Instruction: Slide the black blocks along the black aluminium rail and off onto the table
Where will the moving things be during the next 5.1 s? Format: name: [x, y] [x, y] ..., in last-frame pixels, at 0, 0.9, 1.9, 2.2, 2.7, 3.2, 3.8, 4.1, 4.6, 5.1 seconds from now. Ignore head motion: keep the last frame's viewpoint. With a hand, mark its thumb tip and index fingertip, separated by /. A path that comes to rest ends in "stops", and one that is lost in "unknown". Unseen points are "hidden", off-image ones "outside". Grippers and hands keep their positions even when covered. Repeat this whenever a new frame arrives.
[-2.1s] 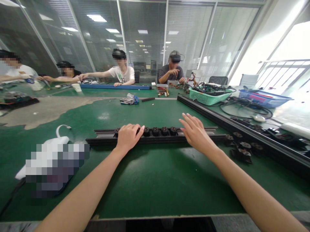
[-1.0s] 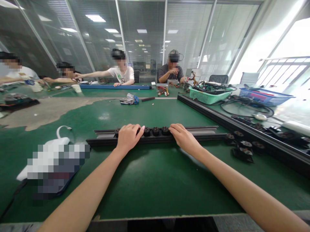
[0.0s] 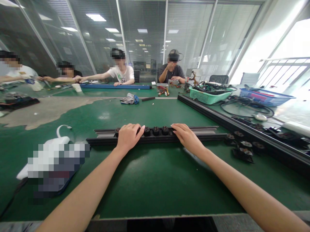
black block with round top: [174, 131] [175, 131] [175, 131] [176, 131] [177, 132] [178, 131] [180, 131] [181, 131] [184, 131] [185, 131]
right hand: [175, 132]/[169, 127] [176, 132]/[169, 127] [178, 132]/[171, 127] [178, 132]/[172, 128] [177, 131]/[171, 128] [179, 131]/[173, 128] [181, 130]/[174, 128] [182, 130]/[175, 128] [183, 129]/[178, 128] [184, 129]/[180, 129]

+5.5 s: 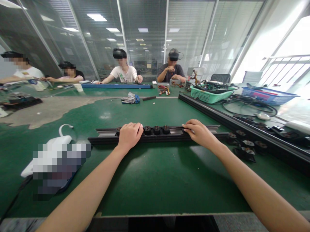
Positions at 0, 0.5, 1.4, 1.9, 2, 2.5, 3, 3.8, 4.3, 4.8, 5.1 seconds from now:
black block with round top: [186, 130] [187, 130] [189, 130] [190, 129] [190, 129] [192, 129] [192, 129] [194, 129] stops
right hand: [185, 129]/[180, 128] [186, 129]/[181, 128] [187, 129]/[185, 129] [186, 128]/[189, 127] [186, 128]/[190, 127] [188, 128]/[191, 127] [188, 127]/[191, 127] [190, 127]/[193, 127] stops

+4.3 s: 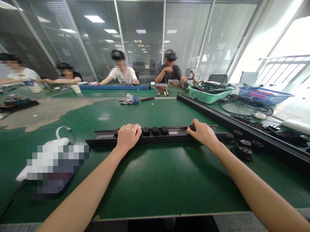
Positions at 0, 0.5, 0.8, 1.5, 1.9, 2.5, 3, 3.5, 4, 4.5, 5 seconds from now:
black block with round top: [193, 129] [194, 129] [194, 129] [195, 129] [196, 128] [197, 128] [197, 129] [198, 128] [199, 128] stops
right hand: [189, 128]/[192, 128] [190, 128]/[193, 128] [190, 127]/[193, 127] [191, 128]/[195, 127] [192, 127]/[195, 127] [193, 127]/[196, 126] [192, 128]/[195, 126] [193, 128]/[195, 127] [195, 128]/[197, 127] stops

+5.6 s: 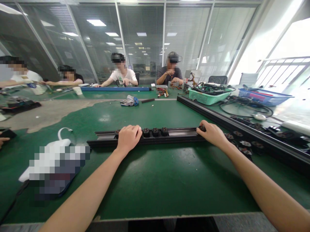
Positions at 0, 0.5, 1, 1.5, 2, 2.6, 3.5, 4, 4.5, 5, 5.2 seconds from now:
black block with round top: [202, 129] [204, 129] [205, 128] [205, 129] [207, 129] [211, 128] [216, 128] [219, 128] [221, 127] [223, 128] [224, 128]
right hand: [197, 129]/[200, 129] [199, 129]/[202, 129] [200, 129]/[205, 129] [201, 128]/[206, 129] [203, 128]/[208, 129] [205, 128]/[210, 129] [210, 128]/[217, 128] [213, 128]/[219, 128] [215, 128]/[221, 128] [218, 127]/[223, 128] [219, 127]/[224, 127]

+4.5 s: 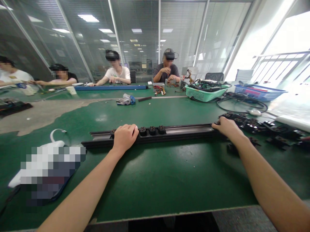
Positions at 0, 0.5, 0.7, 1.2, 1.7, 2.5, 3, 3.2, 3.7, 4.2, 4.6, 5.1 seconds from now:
right hand: [212, 125]/[218, 124] [215, 124]/[220, 124] [216, 124]/[221, 124] [217, 125]/[223, 129] [216, 118]/[219, 121] [157, 129]/[161, 128] [158, 130]/[161, 129] [158, 130]/[160, 128] [158, 130]/[160, 128] [160, 130]/[163, 128] [161, 130]/[164, 128] [163, 129]/[166, 128]

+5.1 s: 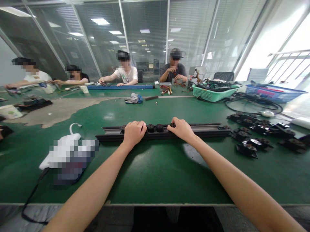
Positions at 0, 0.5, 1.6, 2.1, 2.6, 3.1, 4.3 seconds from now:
black block with round top: [172, 126] [173, 126] [176, 126] [176, 127] [178, 126] [179, 126] [182, 126]
right hand: [169, 126]/[172, 125] [171, 126]/[173, 126] [173, 126]/[176, 125] [173, 126]/[176, 125] [174, 125]/[177, 125] [176, 125]/[179, 125] [179, 125]/[182, 126]

